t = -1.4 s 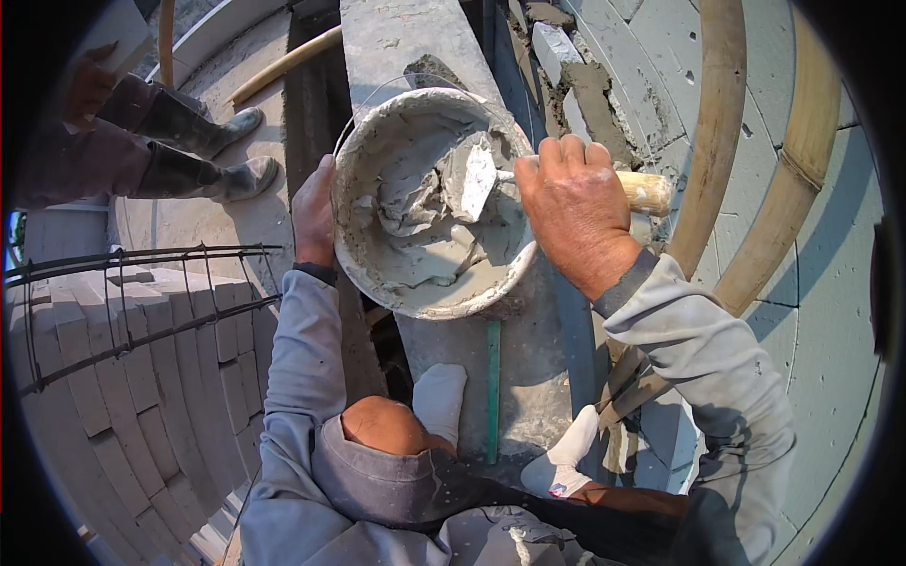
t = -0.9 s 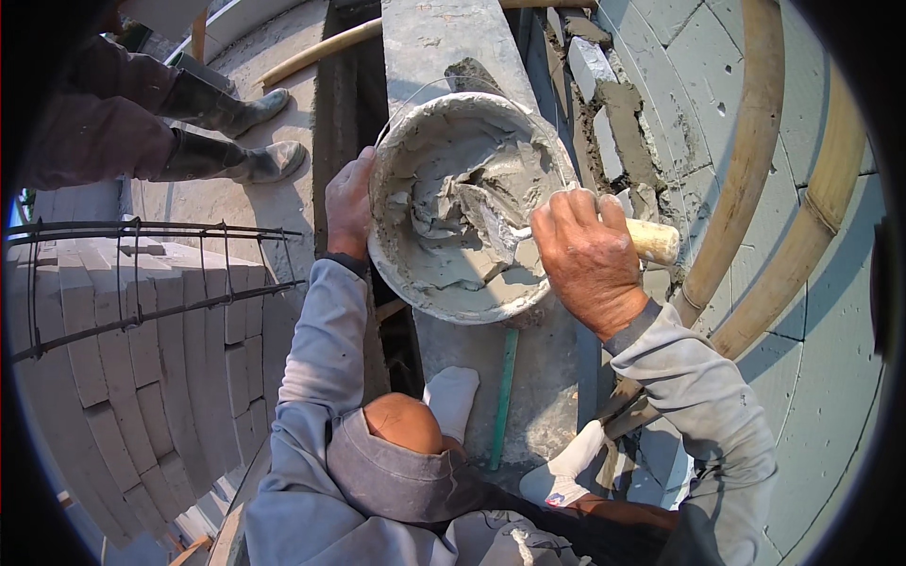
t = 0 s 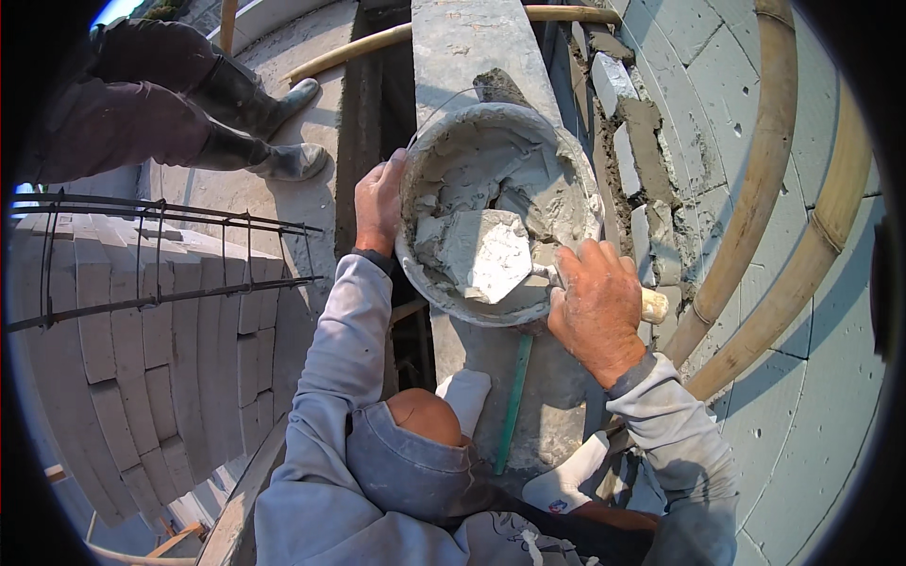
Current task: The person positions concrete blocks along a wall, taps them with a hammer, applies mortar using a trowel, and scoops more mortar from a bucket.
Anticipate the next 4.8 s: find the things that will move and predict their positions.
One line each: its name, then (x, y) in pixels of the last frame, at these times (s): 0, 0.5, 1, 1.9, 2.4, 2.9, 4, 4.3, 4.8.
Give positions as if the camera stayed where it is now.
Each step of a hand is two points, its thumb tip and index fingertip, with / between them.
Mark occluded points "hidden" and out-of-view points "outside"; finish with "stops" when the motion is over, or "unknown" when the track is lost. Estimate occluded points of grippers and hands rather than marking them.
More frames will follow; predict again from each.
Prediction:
metal trowel with wooden handle: (545, 275) (637, 271) (641, 236) (636, 222) (632, 263) (632, 276) (615, 224) (633, 218) (629, 194)
left hand: (401, 153)/(414, 169) (401, 173)/(399, 158) (380, 182)/(381, 160) (378, 180)/(381, 161) (378, 176)/(381, 159) (392, 178)/(389, 157) (381, 168)/(392, 175) (383, 169)/(392, 173) (386, 186)/(382, 167)
right hand: (567, 291)/(562, 268) (617, 285)/(639, 281) (626, 240)/(633, 247) (640, 218)/(628, 222) (636, 262)/(617, 266) (636, 271)/(614, 276) (618, 218)/(603, 233) (638, 211)/(621, 221) (643, 191)/(626, 192)

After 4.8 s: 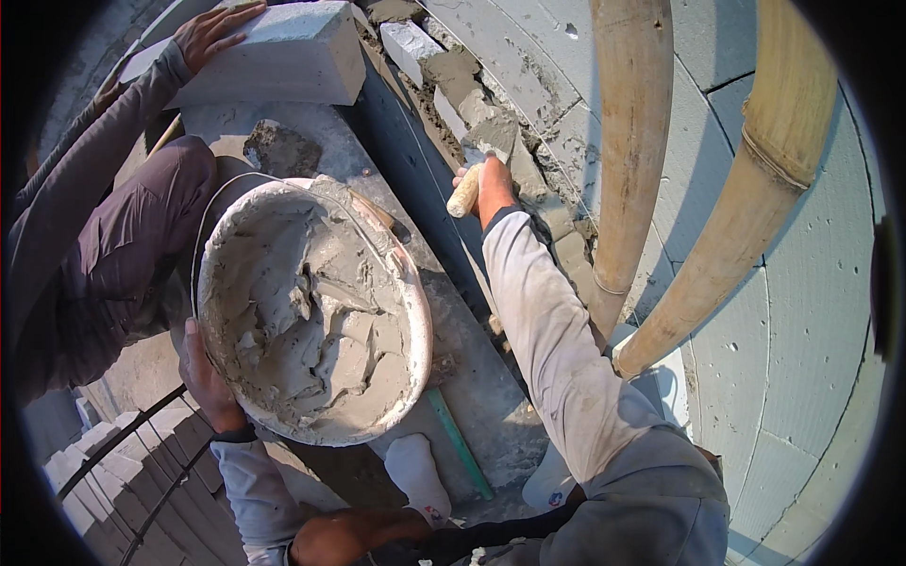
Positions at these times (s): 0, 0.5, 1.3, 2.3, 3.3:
metal trowel with wooden handle: (478, 161) (450, 130) (522, 272) (376, 297) (396, 383)
left hand: (213, 335)/(202, 312) (203, 336)/(209, 322) (208, 326)/(203, 300) (212, 308)/(215, 290) (183, 313)/(228, 287)
right hand: (492, 150)/(474, 160) (458, 119)/(442, 131) (505, 291)/(518, 293) (392, 324)/(395, 317) (410, 417)/(423, 386)

